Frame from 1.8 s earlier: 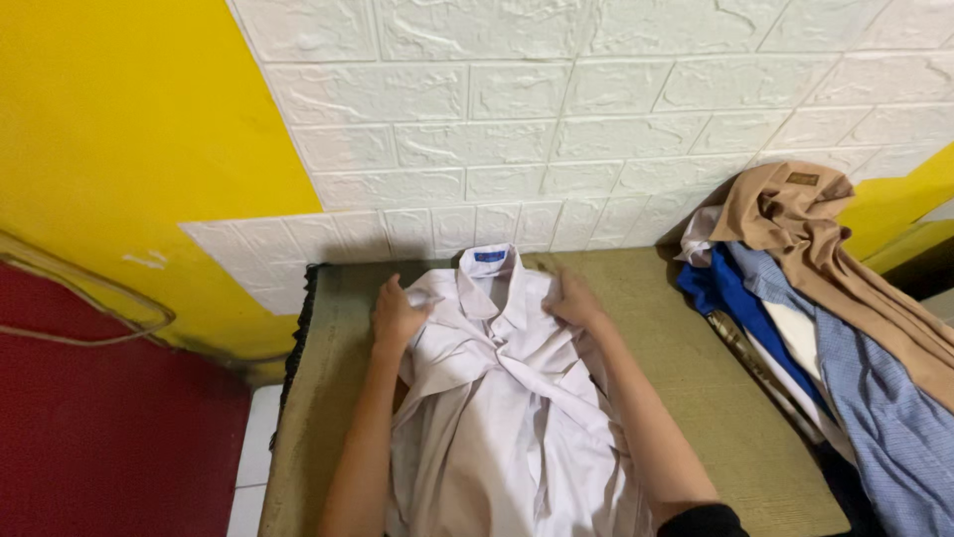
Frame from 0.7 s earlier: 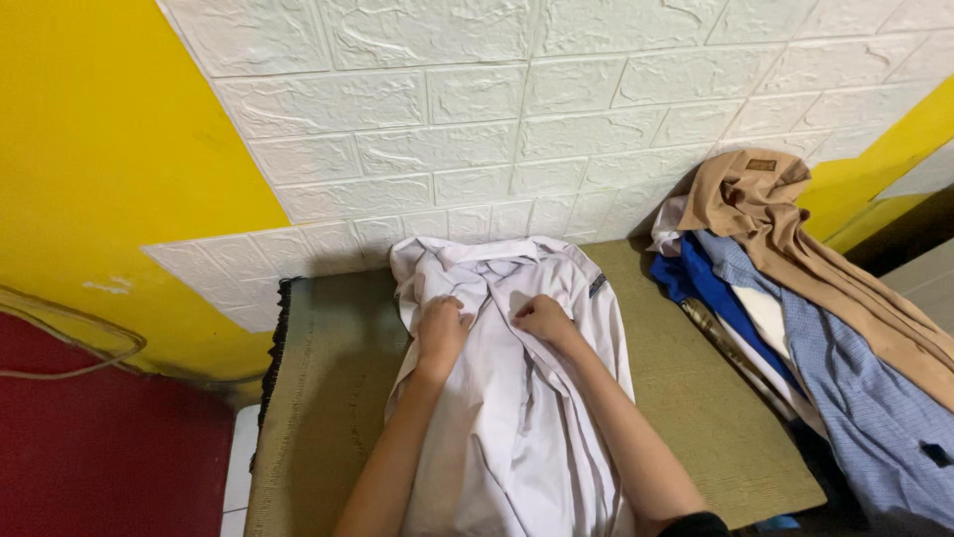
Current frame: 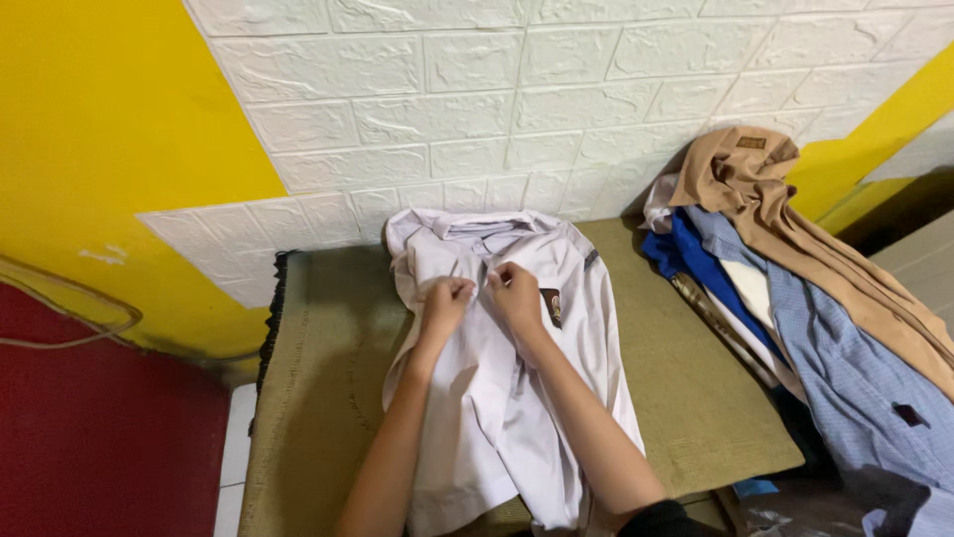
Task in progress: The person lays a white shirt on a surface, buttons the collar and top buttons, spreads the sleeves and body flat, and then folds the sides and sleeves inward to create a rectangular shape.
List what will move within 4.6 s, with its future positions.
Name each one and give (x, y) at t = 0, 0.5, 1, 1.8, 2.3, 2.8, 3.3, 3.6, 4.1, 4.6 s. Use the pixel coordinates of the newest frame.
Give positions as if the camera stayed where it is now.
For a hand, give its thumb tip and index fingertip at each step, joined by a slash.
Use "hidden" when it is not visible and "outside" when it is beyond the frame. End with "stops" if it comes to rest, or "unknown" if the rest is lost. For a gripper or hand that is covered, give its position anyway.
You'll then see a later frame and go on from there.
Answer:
left hand: (470, 286)/(470, 284) (470, 300)/(469, 295) (471, 295)/(468, 291) (469, 299)/(467, 295) (470, 302)/(469, 297) (469, 301)/(468, 295) (468, 294)/(468, 292) (463, 295)/(466, 295) (471, 294)/(467, 293) (442, 274)/(437, 274)
right hand: (492, 275)/(494, 276) (482, 298)/(484, 294) (480, 295)/(482, 291) (478, 299)/(476, 301) (490, 296)/(483, 299) (482, 299)/(478, 298) (467, 305)/(472, 299) (466, 306)/(471, 301) (485, 300)/(482, 303) (529, 258)/(525, 257)

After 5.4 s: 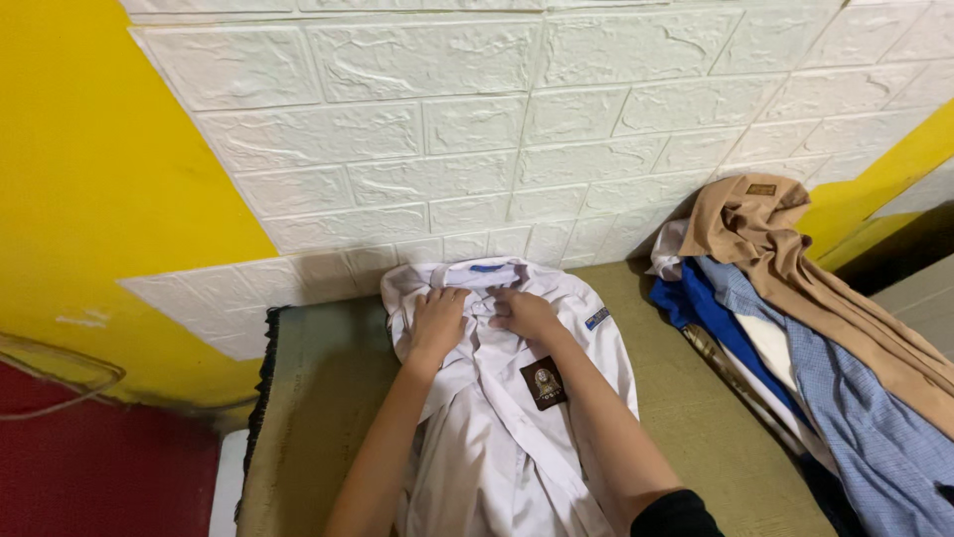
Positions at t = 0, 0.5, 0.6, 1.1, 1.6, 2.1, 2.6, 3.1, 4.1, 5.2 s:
white long-sleeved shirt: (504, 395) (504, 381) (510, 374) (507, 400) (514, 400) (518, 399) (505, 396) (527, 417) (516, 405) (509, 385)
left hand: (463, 320)/(467, 292) (482, 326)/(465, 307) (490, 342)/(456, 309) (475, 364)/(475, 359) (460, 366)/(439, 370) (440, 352)/(426, 318) (288, 372)/(286, 365) (546, 373)/(540, 332) (541, 362)/(533, 361) (512, 354)/(507, 340)
right hand: (495, 325)/(493, 293) (516, 274)/(521, 253) (526, 253)/(532, 239) (463, 316)/(487, 290) (498, 312)/(494, 298) (535, 310)/(543, 305) (530, 289)/(533, 289) (531, 342)/(525, 330) (608, 304)/(624, 275) (529, 332)/(531, 332)

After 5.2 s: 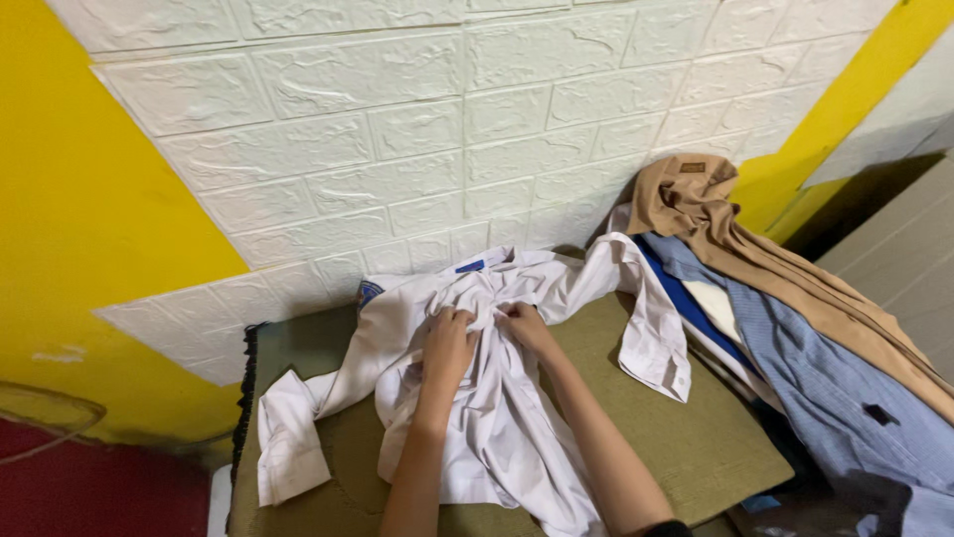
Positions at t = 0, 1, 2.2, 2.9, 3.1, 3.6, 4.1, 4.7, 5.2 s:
white long-sleeved shirt: (480, 365) (477, 380) (473, 375) (475, 376) (473, 377) (474, 378) (476, 385) (482, 352) (469, 356)
left hand: (477, 332)/(472, 320) (475, 353)/(473, 346) (474, 353)/(472, 348) (471, 353)/(470, 347) (472, 352)/(471, 352) (467, 350)/(469, 348) (489, 371)/(483, 359) (458, 352)/(440, 332) (439, 373)/(421, 372)
right hand: (496, 316)/(499, 318) (483, 350)/(484, 346) (483, 355)/(481, 351) (477, 356)/(478, 357) (476, 360)/(482, 357) (480, 355)/(479, 355) (490, 341)/(492, 360) (485, 259)/(492, 263) (495, 326)/(499, 318)

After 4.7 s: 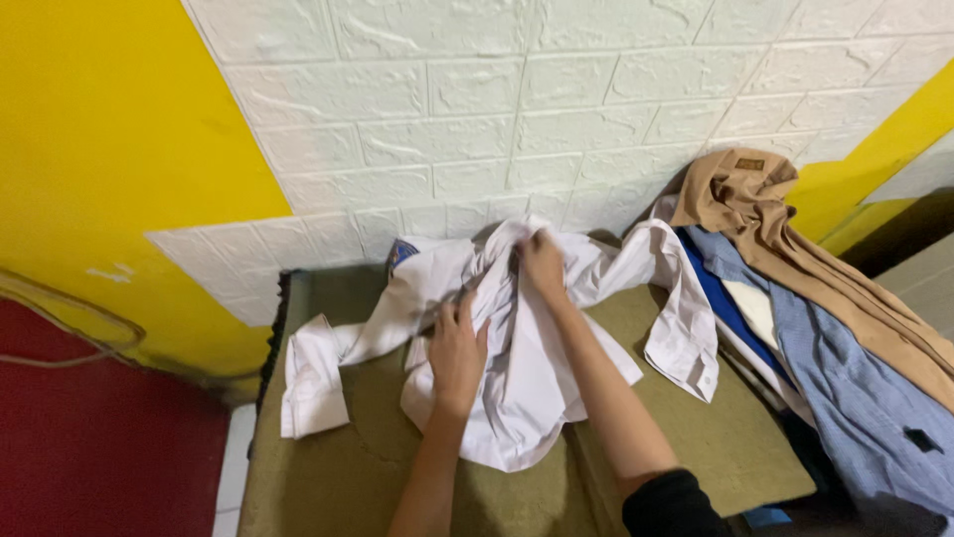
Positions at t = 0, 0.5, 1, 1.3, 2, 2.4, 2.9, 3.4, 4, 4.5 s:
left hand: (487, 326)/(472, 304) (465, 345)/(447, 342) (483, 320)/(475, 316) (478, 322)/(471, 320) (491, 317)/(490, 312) (499, 324)/(492, 316) (506, 334)/(498, 316) stops
right hand: (523, 240)/(530, 245) (526, 307)/(531, 300) (526, 325)/(530, 317) (523, 322)/(535, 323) (565, 294)/(558, 302) (516, 320)/(519, 319) (520, 322)/(519, 318) (513, 328)/(516, 323) (513, 327)/(513, 324) (517, 321)/(510, 322)

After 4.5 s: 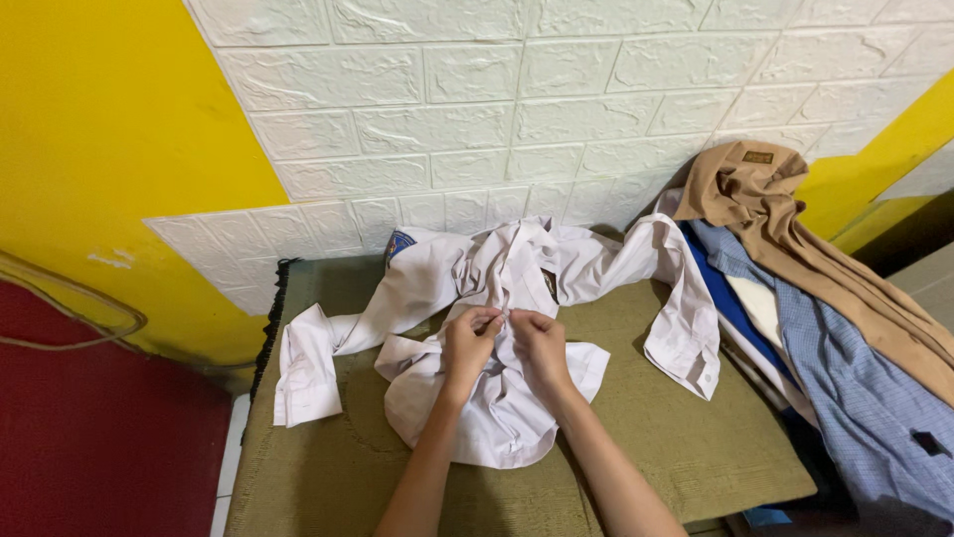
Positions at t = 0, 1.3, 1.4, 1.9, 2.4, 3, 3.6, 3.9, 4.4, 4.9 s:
white long-sleeved shirt: (499, 310) (499, 313) (500, 312) (500, 311) (502, 309) (504, 311) (487, 292) (478, 304) (496, 313) (510, 314)
left hand: (502, 321)/(498, 314) (486, 315)/(486, 307) (484, 316)/(486, 309) (491, 314)/(488, 306) (505, 316)/(503, 304) (515, 332)/(509, 323) (453, 313)/(447, 303) (448, 326)/(429, 305) (437, 303)/(424, 304) (517, 388)/(504, 368)
right hand: (516, 314)/(509, 315) (493, 330)/(496, 327) (497, 328)/(498, 325) (500, 329)/(502, 322) (515, 319)/(514, 319) (516, 312)/(510, 331) (495, 233)/(499, 240) (497, 289)/(501, 251) (572, 281)/(580, 278) (533, 363)/(525, 350)

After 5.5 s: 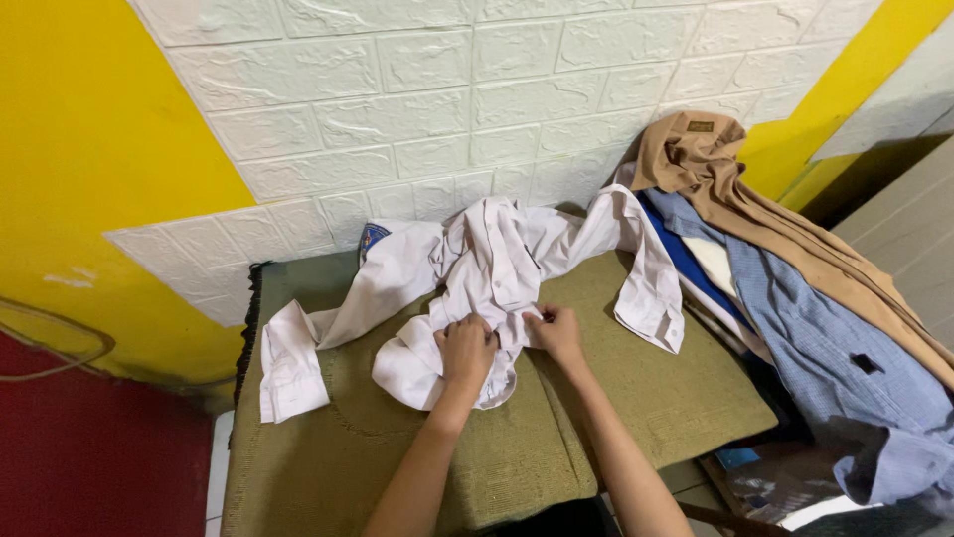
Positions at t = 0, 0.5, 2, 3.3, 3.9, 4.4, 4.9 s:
white long-sleeved shirt: (484, 286) (481, 284) (478, 280) (480, 280) (487, 287) (530, 298) (534, 312)
left hand: (494, 337)/(486, 331) (485, 321)/(485, 314) (489, 319)/(486, 311) (487, 313)/(486, 307) (454, 304)/(432, 295) (495, 322)/(500, 329) (439, 261)/(419, 276)
right hand: (526, 316)/(535, 316) (495, 326)/(494, 319) (497, 323)/(493, 315) (500, 317)/(495, 315) (518, 296)/(538, 284) (564, 322)/(562, 285) (545, 258)/(560, 235)

